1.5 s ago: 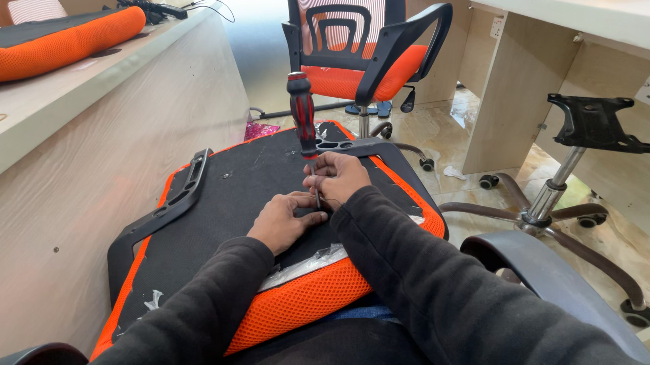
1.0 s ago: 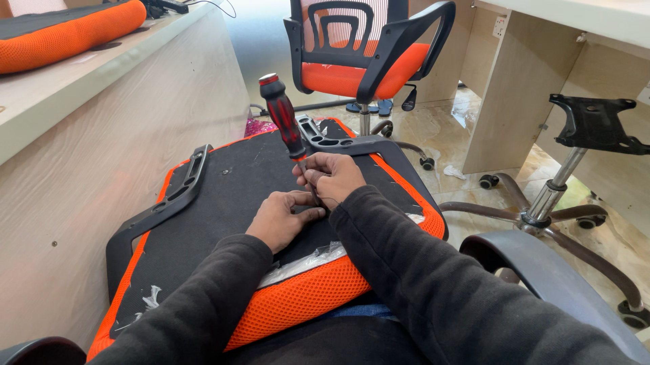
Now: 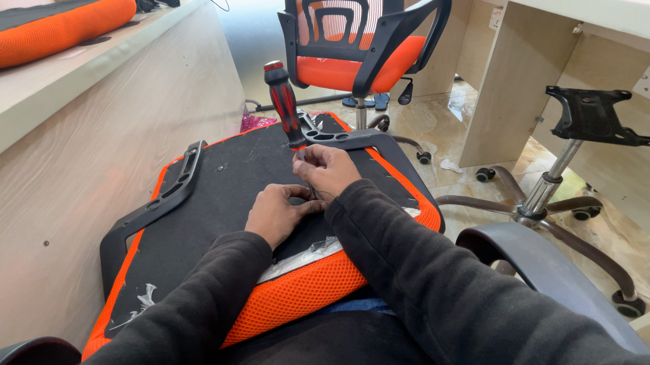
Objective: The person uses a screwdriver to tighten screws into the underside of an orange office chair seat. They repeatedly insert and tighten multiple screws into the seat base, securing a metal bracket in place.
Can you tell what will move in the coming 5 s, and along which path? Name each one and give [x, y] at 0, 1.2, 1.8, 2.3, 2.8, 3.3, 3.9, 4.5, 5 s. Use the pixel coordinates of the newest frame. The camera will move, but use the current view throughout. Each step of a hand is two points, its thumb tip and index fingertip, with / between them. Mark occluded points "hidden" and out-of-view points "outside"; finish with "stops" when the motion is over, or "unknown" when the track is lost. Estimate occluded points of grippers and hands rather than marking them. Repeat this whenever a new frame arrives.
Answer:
red and black screwdriver: [294, 134] [297, 152] [313, 166] [316, 166] [315, 170] stops
left hand: [320, 206]/[309, 200] [285, 181]/[282, 201] [288, 194]/[285, 208] [288, 193]/[287, 204] [290, 195]/[284, 215] stops
right hand: [296, 165]/[295, 161] [297, 200]/[318, 194] [301, 200]/[311, 189] [293, 200]/[287, 195] [310, 213]/[309, 212] [305, 208]/[309, 195] [303, 213]/[311, 200] [306, 207]/[305, 193] [310, 208]/[304, 203]

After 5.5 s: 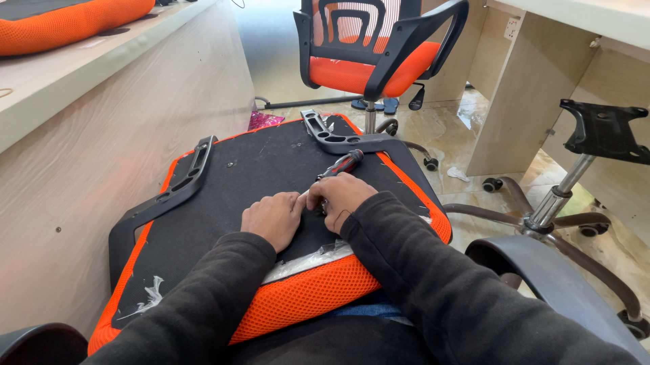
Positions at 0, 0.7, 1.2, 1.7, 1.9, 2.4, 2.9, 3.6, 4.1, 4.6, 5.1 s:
red and black screwdriver: [331, 172] [330, 172] [331, 170] [330, 170] [330, 168] [327, 167] [324, 166] [324, 166] [321, 163] stops
small metal screw with washer: hidden [322, 207] [323, 208] [325, 206] [327, 201] [326, 201] [328, 205] [330, 207] [328, 197] [324, 200] [325, 194]
left hand: [305, 194]/[299, 215] [304, 195]/[298, 213] [305, 194]/[299, 214] [305, 192]/[301, 210] [307, 191]/[300, 211] [307, 188]/[299, 212] [306, 185]/[302, 210] [306, 184]/[299, 213] [304, 181]/[298, 211] stops
right hand: [330, 215]/[316, 209] [327, 208]/[316, 204] [329, 205]/[316, 203] [332, 206]/[316, 203] [317, 210]/[321, 194] [322, 210]/[315, 196] [338, 206]/[320, 203] [339, 211]/[326, 208] [320, 211]/[325, 199] [327, 203]/[315, 193] [331, 201]/[315, 191]

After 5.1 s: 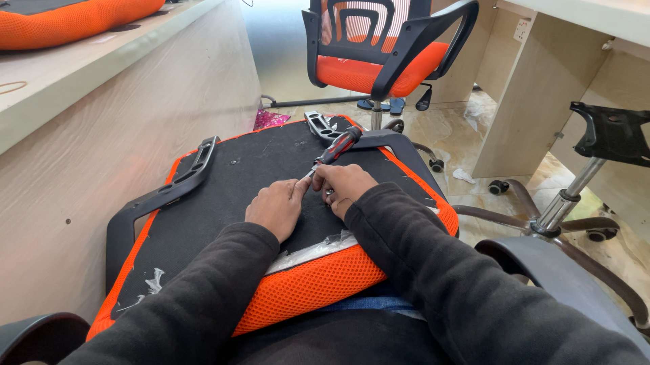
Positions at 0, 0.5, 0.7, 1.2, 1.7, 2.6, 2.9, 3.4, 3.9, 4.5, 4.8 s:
red and black screwdriver: [325, 158] [321, 160] [315, 160] [318, 162] [315, 163] [279, 156] [271, 163] [267, 172] [255, 167] [292, 154] [302, 154]
small metal screw with washer: [329, 192] [328, 195] [328, 196] [333, 203] [330, 201] hidden hidden hidden hidden hidden [338, 210]
small metal screw: hidden hidden hidden hidden hidden [297, 200] [295, 203] [297, 204] [303, 199] [309, 182] [315, 179]
left hand: [305, 179]/[302, 206] [303, 180]/[297, 204] [299, 178]/[295, 202] [301, 180]/[297, 205] [299, 180]/[296, 205] [283, 164]/[291, 175] [274, 170]/[286, 176] [275, 171]/[283, 173] [273, 168]/[283, 175] [301, 176]/[310, 180] [312, 179]/[319, 186]
right hand: [335, 199]/[319, 189] [325, 203]/[330, 196] [333, 200]/[318, 195] [336, 199]/[317, 187] [333, 194]/[316, 193] [304, 187]/[302, 181] [297, 187]/[298, 181] [299, 195]/[294, 190] [308, 191]/[303, 184] [315, 180]/[306, 173] [315, 176]/[309, 169]

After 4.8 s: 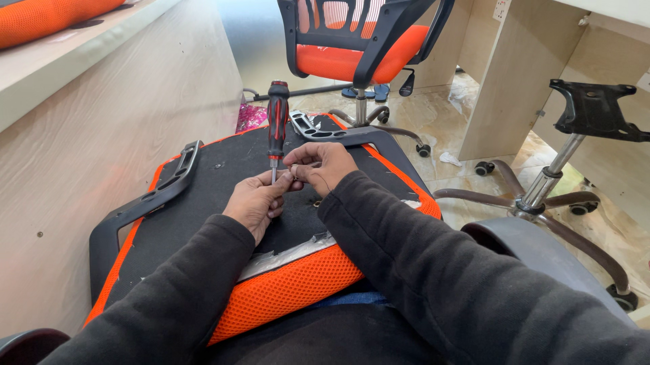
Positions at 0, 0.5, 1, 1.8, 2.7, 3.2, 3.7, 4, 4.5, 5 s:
red and black screwdriver: [276, 148] [259, 151] [259, 154] [259, 154] [262, 155] [306, 151] [352, 116] [323, 118] [313, 121] [289, 131]
small metal screw: [291, 172] [278, 169] [278, 169] [278, 169] [280, 172] [302, 185] [293, 183] [289, 177] [279, 184] [288, 188]
left hand: [289, 172]/[296, 180] [271, 169]/[279, 182] [269, 168]/[278, 181] [270, 168]/[278, 180] [273, 170]/[280, 181] [295, 185]/[297, 194] [287, 184]/[289, 184] [284, 181]/[298, 173] [301, 185]/[296, 184] [314, 192]/[311, 190]
right hand: [291, 170]/[285, 162] [315, 194]/[310, 188] [298, 201]/[314, 192] [296, 200]/[301, 184] [298, 200]/[325, 195] [294, 159]/[310, 166] [351, 106]/[349, 103] [324, 114]/[324, 96] [306, 131]/[313, 104] [290, 159]/[292, 141]

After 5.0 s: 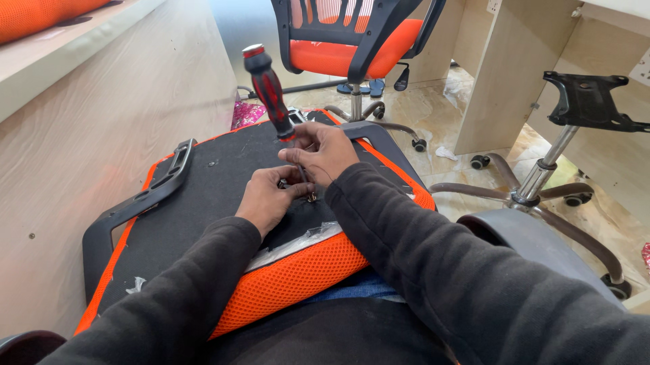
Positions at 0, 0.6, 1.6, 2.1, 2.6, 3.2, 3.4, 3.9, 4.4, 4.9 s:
right hand: [285, 155]/[287, 137] [294, 156]/[287, 154] [293, 153]/[287, 152] [295, 159]/[303, 154] [295, 155]/[293, 152] [293, 155]/[289, 150] [293, 160]/[300, 158] [291, 159]/[288, 154] [290, 161]/[293, 157] [280, 142]/[280, 139]

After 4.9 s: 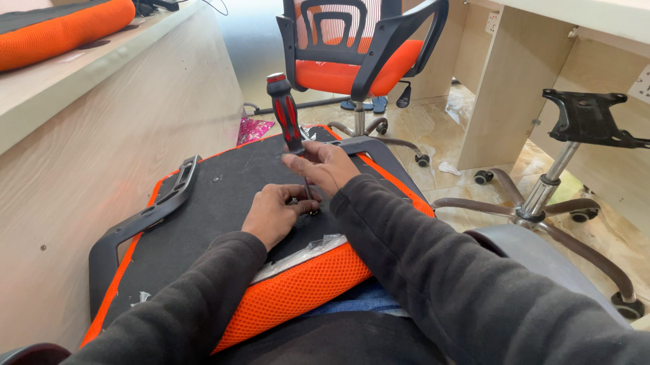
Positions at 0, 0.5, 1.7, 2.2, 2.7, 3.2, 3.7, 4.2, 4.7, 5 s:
red and black screwdriver: [294, 143] [293, 143] [174, 179] [151, 184] [145, 182] [143, 185] [148, 188] [143, 185] stops
orange chair seat with black underside and armrests: [255, 217] [255, 217] [261, 231] [254, 229] stops
small metal screw with washer: [313, 212] hidden [296, 210] stops
left hand: [314, 203]/[316, 198] [309, 204]/[311, 197] [161, 234]/[171, 237] [177, 250]/[185, 236] [184, 245]/[189, 238] [186, 246]/[190, 238] [191, 247]/[195, 242] [191, 247]/[195, 244] [193, 250]/[192, 250] [195, 251]/[195, 240]
right hand: [287, 158]/[286, 155] [278, 147]/[279, 147] [166, 182]/[168, 174] [152, 197]/[148, 191] [141, 190]/[155, 180] [146, 184]/[137, 198] [159, 176]/[147, 192] [147, 208]/[150, 187] [150, 218]/[151, 205] [159, 213]/[159, 199]

